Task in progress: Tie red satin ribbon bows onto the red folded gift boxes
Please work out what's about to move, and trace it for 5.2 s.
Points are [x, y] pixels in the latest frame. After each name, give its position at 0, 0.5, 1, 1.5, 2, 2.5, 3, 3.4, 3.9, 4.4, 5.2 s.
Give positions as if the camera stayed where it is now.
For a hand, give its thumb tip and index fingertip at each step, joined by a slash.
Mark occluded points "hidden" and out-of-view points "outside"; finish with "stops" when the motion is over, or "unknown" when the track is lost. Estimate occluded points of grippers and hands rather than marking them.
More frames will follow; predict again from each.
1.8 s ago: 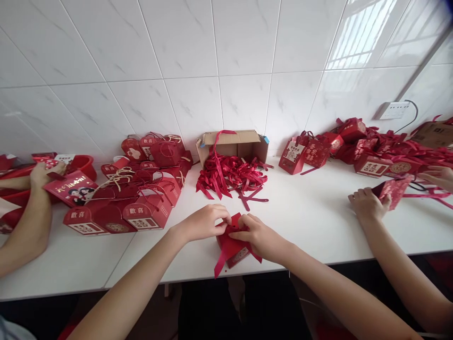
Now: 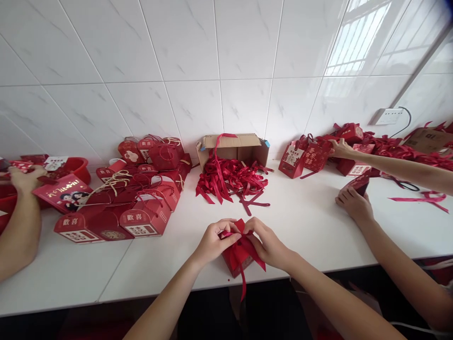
red folded gift box: [238, 255] [239, 255] [242, 257] [242, 257] [243, 261] [245, 261] [247, 256] [242, 260] [242, 260] [244, 256] [254, 255]
red satin ribbon: [239, 238] [239, 243] [243, 243] [241, 244] [242, 249] [242, 247] [246, 242] [241, 248] [240, 247] [242, 247] [249, 240]
left hand: [240, 236]/[229, 241] [242, 238]/[221, 242] [244, 242]/[225, 245] [241, 236]/[237, 242] [244, 245]/[225, 248] [246, 253]/[236, 245] [241, 235]/[242, 238] [237, 238]/[238, 245] [237, 244]/[240, 222] [234, 247]/[235, 233] [241, 236]/[244, 223]
right hand: [250, 237]/[243, 238] [249, 232]/[255, 230] [253, 230]/[262, 225] [252, 232]/[256, 237] [255, 234]/[259, 240] [253, 237]/[263, 246] [261, 237]/[270, 248] [245, 250]/[244, 249] [245, 248]/[245, 249] [263, 221]/[261, 234] [254, 240]/[255, 243]

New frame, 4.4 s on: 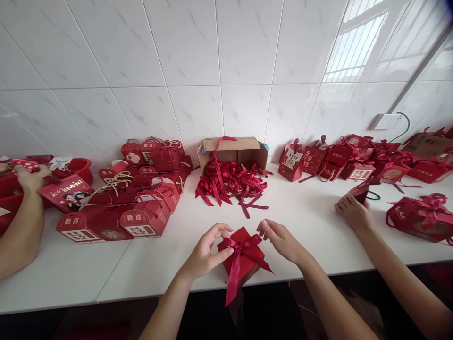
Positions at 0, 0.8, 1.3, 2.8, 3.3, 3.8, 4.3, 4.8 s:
red folded gift box: [241, 258] [251, 257] [251, 257] [252, 257] [302, 204] [328, 174] stops
red satin ribbon: [239, 248] [246, 241] [246, 243] [250, 248] [304, 192] [333, 166] stops
red gift box with cord handle: [143, 220] [143, 220] [143, 220] [143, 220] [143, 220] [147, 216] [166, 227] [214, 238]
left hand: [231, 248]/[232, 234] [238, 238]/[241, 224] [235, 240]/[240, 230] [254, 253]/[248, 253] [206, 233]/[187, 213] [162, 221]/[138, 211] [174, 239]/[164, 225] [206, 250]/[198, 234]
right hand: [259, 223]/[258, 236] [251, 242]/[252, 245] [250, 246]/[251, 246] [271, 255]/[264, 234] [290, 232]/[313, 216] [290, 235]/[298, 225] [290, 236]/[298, 226] [245, 217]/[241, 217]

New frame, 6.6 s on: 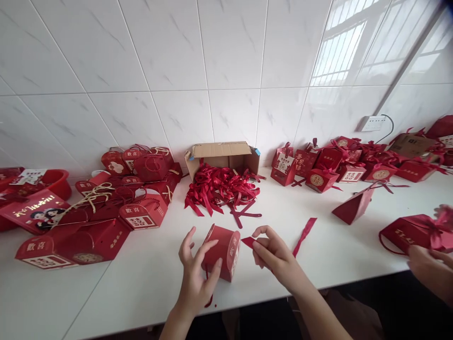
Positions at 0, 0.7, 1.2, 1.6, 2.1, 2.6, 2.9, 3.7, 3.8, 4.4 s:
red gift box with cord handle: [221, 252] [221, 255] [221, 255] [222, 254] [222, 255] [220, 260] [219, 257] [222, 266] stops
red satin ribbon: [273, 255] [261, 270] [257, 268] [259, 271] [241, 249] [239, 249] [288, 252] [227, 241] [226, 241] [219, 242]
left hand: [216, 258]/[218, 244] [224, 249]/[228, 242] [224, 248]/[228, 243] [222, 248]/[228, 242] [221, 247]/[227, 245] [212, 232]/[214, 227] [203, 248]/[203, 244] [201, 251]/[199, 248] stops
right hand: [255, 240]/[254, 240] [244, 242]/[252, 245] [242, 243]/[250, 246] [243, 246]/[250, 249] [238, 243]/[244, 245] [237, 225]/[233, 230] [356, 227]/[346, 231] [220, 238]/[223, 252] stops

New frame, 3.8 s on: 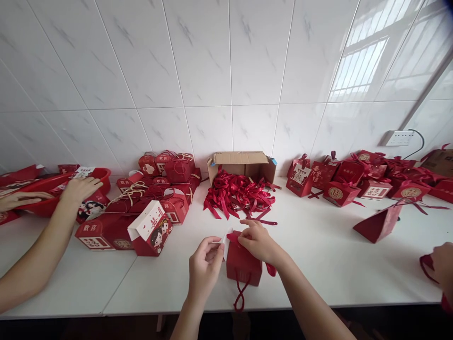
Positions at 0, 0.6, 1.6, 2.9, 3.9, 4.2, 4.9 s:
red gift box with cord handle: [243, 261] [243, 261] [243, 260] [245, 249] [252, 251] [252, 258] [252, 259]
red satin ribbon: [246, 240] [240, 239] [232, 239] [247, 231] [269, 232] [270, 227] [268, 222]
left hand: [225, 245]/[222, 243] [225, 246]/[221, 243] [224, 246]/[221, 236] [224, 255]/[218, 241] [217, 221]/[215, 226] [229, 204]/[228, 211] [235, 199]/[237, 204]
right hand: [241, 237]/[242, 249] [240, 238]/[243, 251] [236, 237]/[238, 252] [276, 251]/[278, 255] [288, 218]/[289, 219] [278, 205]/[274, 204] [272, 199]/[266, 198]

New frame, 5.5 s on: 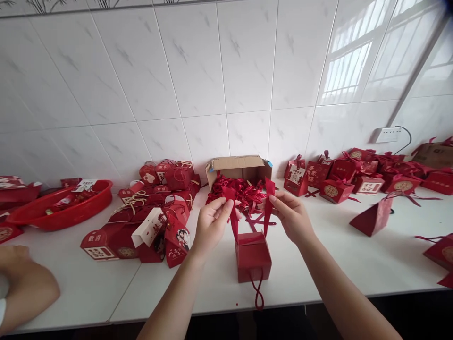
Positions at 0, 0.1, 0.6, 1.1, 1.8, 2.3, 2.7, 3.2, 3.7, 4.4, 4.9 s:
red satin ribbon: [266, 222] [265, 225] [257, 210] [249, 218] [249, 241] [250, 243] [250, 244] [251, 247] [251, 248] [251, 244] [252, 244]
left hand: [234, 202]/[240, 207] [238, 201]/[243, 213] [255, 208]/[255, 214] [244, 206]/[247, 221] [204, 263]/[201, 255] [224, 249]/[224, 249] [242, 246]/[243, 242] [243, 248]/[234, 242] [243, 248]/[235, 254] [248, 246]/[236, 245] [247, 250]/[233, 248]
right hand: [271, 199]/[268, 200] [268, 198]/[265, 200] [258, 207]/[251, 209] [260, 211]/[245, 212] [303, 246]/[304, 258] [282, 243]/[279, 234] [257, 254]/[256, 240] [260, 247]/[257, 248] [260, 246]/[261, 251] [258, 235]/[268, 241] [261, 237]/[272, 241]

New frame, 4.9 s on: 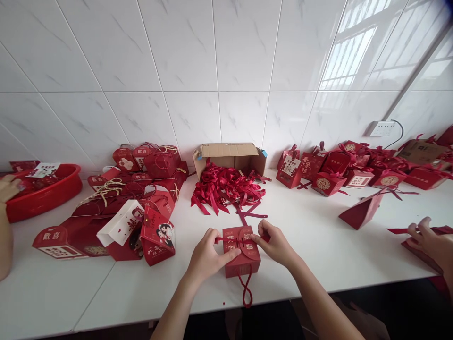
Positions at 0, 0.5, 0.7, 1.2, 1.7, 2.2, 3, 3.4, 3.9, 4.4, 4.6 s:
red gift box with cord handle: [241, 251] [241, 252] [243, 252] [243, 256] [241, 254] [237, 260] stops
red satin ribbon: [242, 241] [248, 243] [259, 230] [245, 232] [241, 236] [235, 233] [242, 228] [238, 236] stops
left hand: [236, 249]/[221, 246] [236, 245]/[228, 236] [252, 244]/[241, 237] [237, 229]/[238, 226] [222, 231]/[218, 243] [223, 227]/[217, 244] [237, 219]/[238, 222] [234, 242]/[233, 243] [233, 242]/[236, 244] [235, 239]/[237, 240] [235, 239]/[237, 236]
right hand: [252, 235]/[264, 238] [267, 233]/[274, 249] [272, 229]/[265, 237] [248, 239]/[242, 232] [244, 236]/[240, 242] [239, 237]/[232, 238] [238, 238]/[244, 255] [239, 239]/[241, 239] [242, 246]/[236, 242] [241, 242]/[239, 250] [239, 242]/[239, 254]

